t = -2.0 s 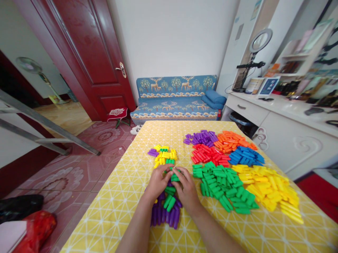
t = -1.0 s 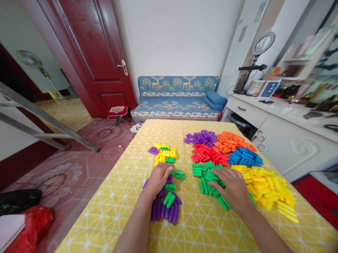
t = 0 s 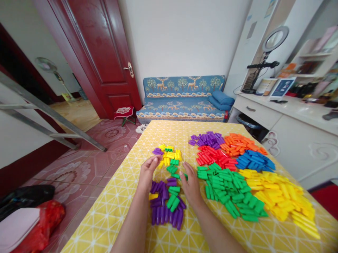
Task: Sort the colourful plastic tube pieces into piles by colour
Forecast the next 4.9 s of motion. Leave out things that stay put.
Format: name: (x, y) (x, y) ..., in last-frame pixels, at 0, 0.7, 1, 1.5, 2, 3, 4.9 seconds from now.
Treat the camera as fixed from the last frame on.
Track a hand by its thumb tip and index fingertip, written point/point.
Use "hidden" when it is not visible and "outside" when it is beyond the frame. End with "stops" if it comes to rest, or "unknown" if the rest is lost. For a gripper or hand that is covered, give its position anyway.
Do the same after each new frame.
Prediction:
yellow tube piece: (178, 155) (178, 154) (180, 157) (179, 168) (178, 169) (183, 182) (295, 189)
left hand: (158, 159)/(161, 157) (181, 161)/(180, 151) (180, 162)/(183, 153) (175, 174)/(184, 163) (176, 171)/(180, 164) (173, 169)/(178, 162) (174, 167)/(176, 163)
right hand: (181, 172)/(181, 164) (182, 171)/(181, 165) (183, 171)/(182, 165) (180, 173)/(183, 161) (183, 171)/(185, 163) (185, 182)/(181, 177) (284, 184)/(287, 176)

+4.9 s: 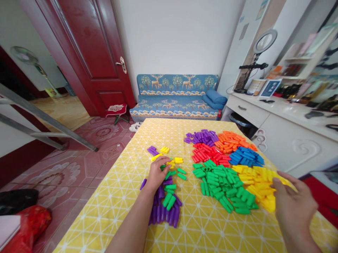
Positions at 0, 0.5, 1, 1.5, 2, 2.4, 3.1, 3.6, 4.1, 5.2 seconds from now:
yellow tube piece: (178, 160) (177, 160) (173, 162) (172, 165) (171, 166) (173, 164) (193, 163) (268, 172) hidden hidden
left hand: (170, 165)/(172, 161) (169, 162)/(170, 159) (167, 164)/(167, 155) (166, 166)/(167, 157) (171, 164)/(169, 155) (172, 166)/(172, 160) stops
right hand: (274, 177)/(276, 170) (173, 174)/(173, 160) (172, 171)/(174, 159) (175, 169)/(172, 162) (171, 170)/(171, 160) (175, 167)/(175, 166) (196, 168)/(196, 161) (268, 173)/(272, 168) unknown

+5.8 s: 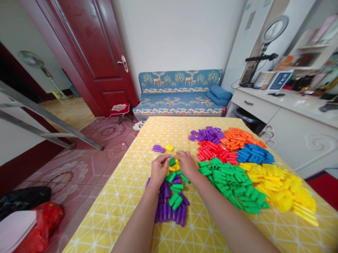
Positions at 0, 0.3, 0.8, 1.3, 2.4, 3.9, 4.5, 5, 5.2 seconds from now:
yellow tube piece: (177, 160) (176, 161) (178, 166) (178, 170) (238, 160) hidden hidden hidden hidden
purple tube piece: (161, 150) (161, 150) (161, 150) (161, 150) (161, 150) (161, 150) (161, 150) (167, 151) (176, 157)
purple tube piece: (156, 148) (156, 148) (156, 148) (156, 148) (156, 148) (156, 148) (156, 148) (163, 153) (170, 155)
left hand: (170, 159)/(172, 156) (171, 160)/(173, 156) (175, 161)/(176, 157) (168, 157)/(170, 156) (167, 156)/(171, 160) (159, 153)/(161, 151) (161, 150)/(157, 142) (172, 153)/(171, 150) (171, 153)/(173, 152)
right hand: (181, 161)/(172, 157) (182, 163)/(176, 156) (177, 171)/(177, 167) (177, 172)/(176, 170) (246, 162)/(247, 158) (179, 167)/(178, 161) (183, 165)/(179, 164) (182, 166)/(180, 161) (180, 168)/(182, 156)

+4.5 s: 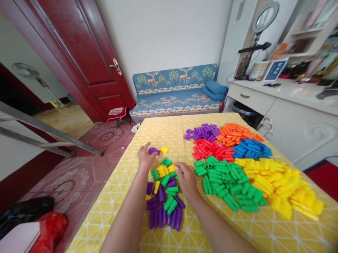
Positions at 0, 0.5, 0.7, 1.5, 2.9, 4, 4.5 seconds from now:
purple tube piece: (157, 152) (161, 153) (168, 160) (176, 169) (195, 130) hidden hidden
purple tube piece: (152, 150) (157, 155) (163, 157) (156, 158) (160, 162) (163, 164) (167, 170)
left hand: (155, 152)/(151, 144) (165, 155)/(165, 152) (163, 156)/(167, 154) (158, 159)/(159, 156) (161, 162)/(163, 160) (162, 162)/(163, 159) (165, 163)/(167, 161)
right hand: (177, 167)/(173, 165) (176, 168)/(174, 162) (174, 170)/(176, 157) (174, 170)/(175, 163) (193, 131)/(191, 129) (171, 174)/(173, 164) (170, 176)/(168, 168)

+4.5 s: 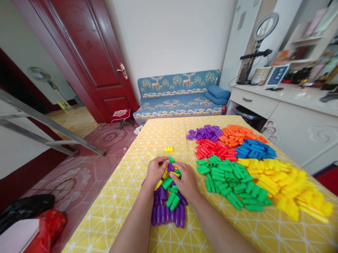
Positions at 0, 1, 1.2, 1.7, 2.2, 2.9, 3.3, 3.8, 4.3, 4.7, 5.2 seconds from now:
purple tube piece: (170, 167) (170, 165) (169, 164) (167, 161) (167, 163) (170, 165) (169, 164) (169, 163) (172, 163) (173, 162) (175, 162)
yellow tube piece: (174, 168) (176, 168) (176, 169) (178, 166) (174, 170) (175, 173) (177, 173) (174, 167) (174, 168) (174, 167) (182, 163)
left hand: (168, 161)/(169, 158) (172, 169)/(176, 160) (172, 167)/(175, 161) (171, 163)/(171, 155) (168, 158)/(170, 156) (170, 160)/(171, 158) (171, 161)/(173, 158) (169, 159)/(171, 157) (170, 160)/(172, 157) (170, 160)/(172, 158) (173, 165)/(173, 155)
right hand: (172, 173)/(171, 165) (174, 172)/(172, 164) (174, 172)/(173, 165) (177, 165)/(176, 164) (175, 177)/(170, 167) (172, 176)/(168, 164) (172, 174)/(168, 169) (176, 168)/(175, 162) (176, 169)/(174, 163) (176, 168)/(175, 163) (185, 165)/(185, 155)

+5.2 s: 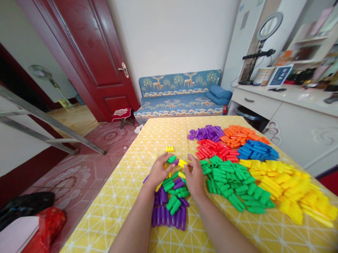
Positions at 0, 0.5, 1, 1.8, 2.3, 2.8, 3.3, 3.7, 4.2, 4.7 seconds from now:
purple tube piece: (176, 162) (175, 166) (175, 164) (176, 166) (191, 130) hidden hidden hidden hidden hidden
yellow tube piece: (183, 164) (181, 169) (180, 168) (179, 170) (179, 170) (179, 170) (181, 170) (178, 171) (184, 166) (259, 161)
green tube piece: (172, 160) (170, 163) (172, 171) (172, 172) (173, 171) (173, 171) (173, 171) hidden hidden hidden
left hand: (174, 165)/(174, 155) (174, 168)/(176, 160) (172, 164)/(175, 160) stops
right hand: (186, 165)/(186, 155) (180, 171)/(176, 161) (177, 171)/(175, 159) (180, 165)/(178, 160) (193, 130)/(190, 129) (194, 132)/(195, 131) (181, 174)/(180, 167) (182, 173)/(179, 166) (185, 170)/(182, 163) (263, 159)/(260, 157)

